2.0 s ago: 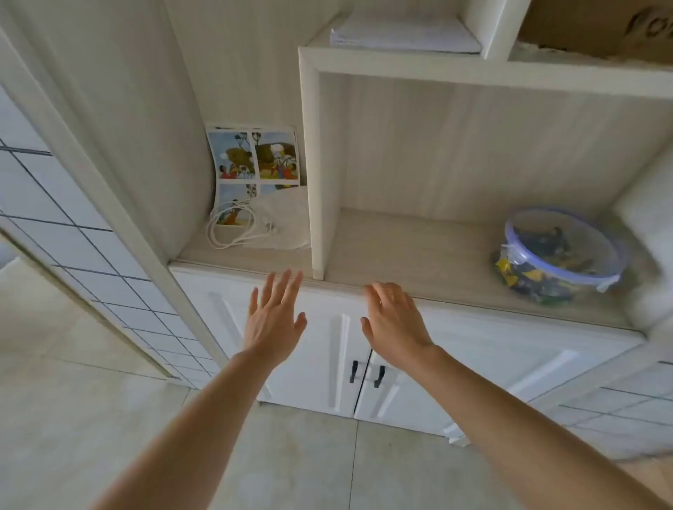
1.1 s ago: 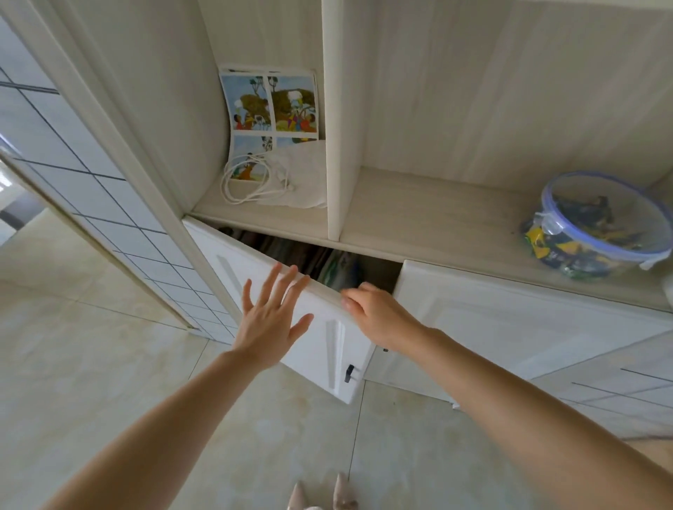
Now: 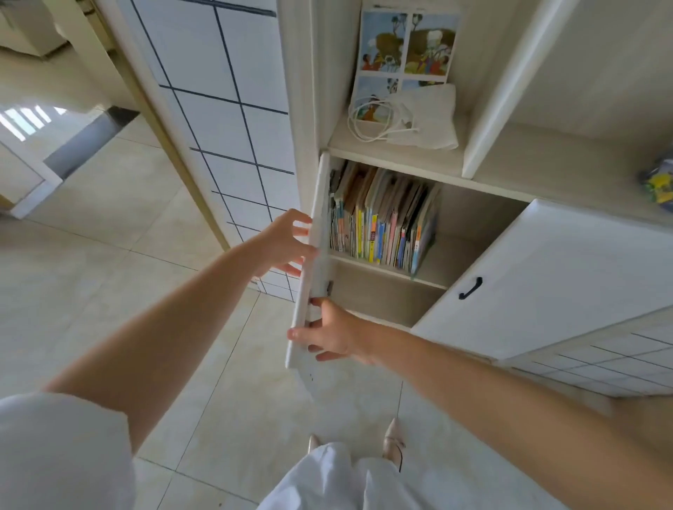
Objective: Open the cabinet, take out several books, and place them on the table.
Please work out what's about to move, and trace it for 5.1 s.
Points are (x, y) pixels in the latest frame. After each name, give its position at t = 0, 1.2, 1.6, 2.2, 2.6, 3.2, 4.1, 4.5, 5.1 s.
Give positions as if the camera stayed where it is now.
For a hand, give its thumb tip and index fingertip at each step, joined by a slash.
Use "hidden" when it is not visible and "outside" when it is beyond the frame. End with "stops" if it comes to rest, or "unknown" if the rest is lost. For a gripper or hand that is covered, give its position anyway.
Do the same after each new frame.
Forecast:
white cabinet door with black handle: (312, 284) (275, 292) (279, 252) stops
stack of books with green math textbook cover: (421, 229) (421, 229) (421, 229) (419, 222) (423, 225) (430, 224) (436, 222) (410, 250) (395, 269)
left hand: (316, 257)/(314, 226) (311, 186)/(319, 180) (385, 239)/(386, 229) (410, 248)/(400, 230) (417, 253)/(411, 235) (427, 255)/(407, 232) (430, 252)/(415, 230) (400, 285)/(390, 261) (384, 293)/(376, 277)
right hand: (284, 333)/(306, 302) (391, 254)/(392, 253) (424, 209)/(428, 217) (406, 210)/(418, 213) (416, 214)/(419, 218) (422, 218)/(428, 218) (426, 221)/(432, 210) (413, 234)/(416, 239) (417, 261)/(411, 235)

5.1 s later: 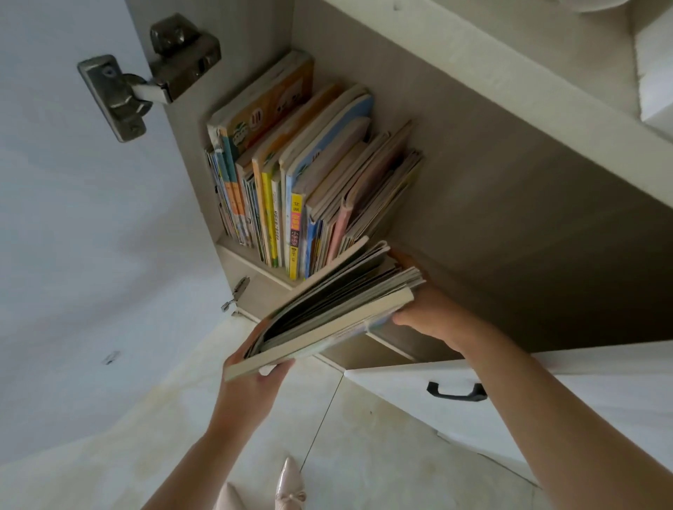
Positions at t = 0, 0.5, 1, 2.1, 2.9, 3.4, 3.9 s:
stack of books with green math textbook cover: (328, 310) (312, 298) (307, 333) hidden hidden hidden hidden
left hand: (291, 358)/(282, 321) (278, 340)/(269, 308) (258, 380)/(263, 332) unknown
right hand: (376, 311)/(379, 251) (363, 317)/(365, 258) (364, 350)/(366, 304) unknown

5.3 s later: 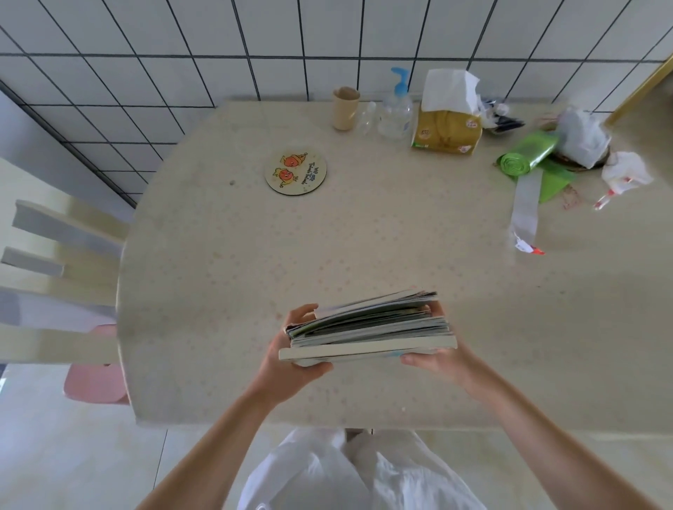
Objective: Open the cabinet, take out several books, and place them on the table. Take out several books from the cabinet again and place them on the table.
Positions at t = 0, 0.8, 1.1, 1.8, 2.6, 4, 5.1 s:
stack of books with green math textbook cover: (366, 331) (356, 312) (351, 269) (368, 262) (374, 262) (418, 379) hidden
left hand: (331, 363)/(321, 308) (327, 342)/(322, 310) (329, 296)/(311, 269) (348, 279)/(334, 264) (343, 281)/(331, 263) outside unknown
right hand: (402, 368)/(409, 306) (396, 338)/(397, 311) (390, 280)/(399, 262) (398, 274)/(404, 269) (409, 272)/(409, 257) outside unknown

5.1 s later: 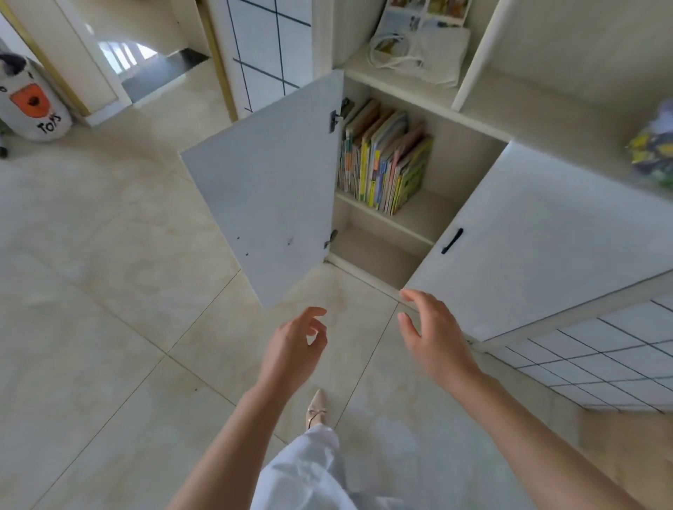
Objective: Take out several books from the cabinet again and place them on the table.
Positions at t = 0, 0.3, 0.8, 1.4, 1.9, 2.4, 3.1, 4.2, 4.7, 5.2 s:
stack of books with green bear picture-book cover: (408, 174) (408, 174) (408, 174) (411, 164) (420, 167) (426, 169) (405, 197) (382, 213) (368, 214) (369, 227)
left hand: (321, 331)/(328, 313) (341, 248)/(348, 234) (381, 196)/(382, 185) (399, 179)/(395, 161) (402, 181)/(402, 164) (413, 186)/(405, 170) (399, 210)/(391, 200) (377, 209)/(368, 197) (364, 224)/(358, 206) (355, 213)/(344, 223)
right hand: (402, 314)/(402, 292) (410, 223)/(411, 211) (416, 158)/(415, 162) (397, 135)/(411, 146) (410, 150)/(415, 152) (412, 158)/(414, 159) (397, 184)/(397, 180) (403, 199)/(398, 184) (390, 203)/(390, 194) (394, 198)/(388, 193)

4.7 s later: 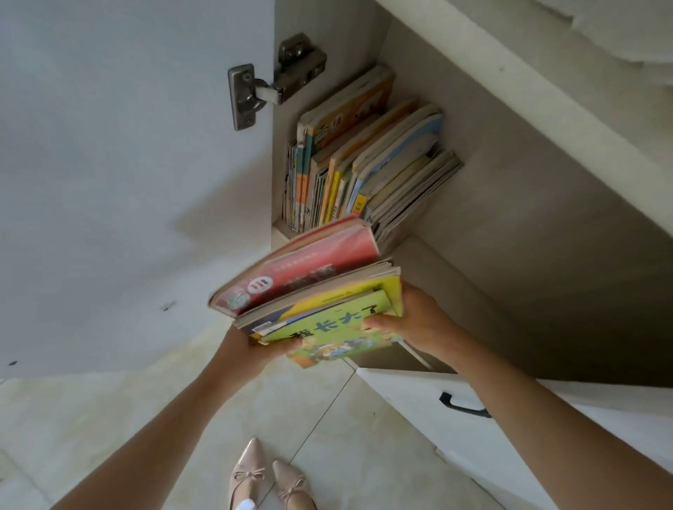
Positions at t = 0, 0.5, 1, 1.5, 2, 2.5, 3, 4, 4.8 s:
stack of books with green bear picture-book cover: (321, 297) outside hidden hidden hidden hidden hidden hidden hidden
left hand: (296, 347)/(291, 310) outside/(165, 507) unknown
right hand: (359, 325)/(365, 295) (356, 481)/(345, 415) unknown

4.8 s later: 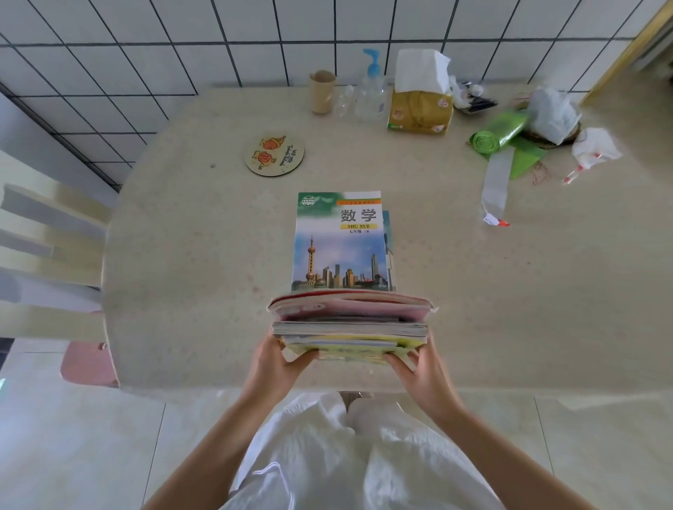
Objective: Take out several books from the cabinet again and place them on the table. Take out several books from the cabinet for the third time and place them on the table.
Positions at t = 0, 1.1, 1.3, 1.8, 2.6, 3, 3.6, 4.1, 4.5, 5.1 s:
stack of books with green bear picture-book cover: (350, 326) (351, 245) (344, 247) (344, 240) (342, 241) (341, 242) (341, 242) hidden hidden hidden
left hand: (317, 352)/(308, 327) (321, 247)/(313, 242) (318, 242)/(310, 245) (314, 245)/(307, 244) (321, 242)/(309, 240) (330, 230)/(320, 198) (469, 431)/(483, 422) outside outside unknown
right hand: (386, 353)/(398, 319) (384, 243)/(386, 244) (374, 245)/(375, 246) (371, 242)/(374, 239) (371, 243)/(380, 241) (401, 257)/(418, 242) (487, 468)/(516, 452) outside unknown

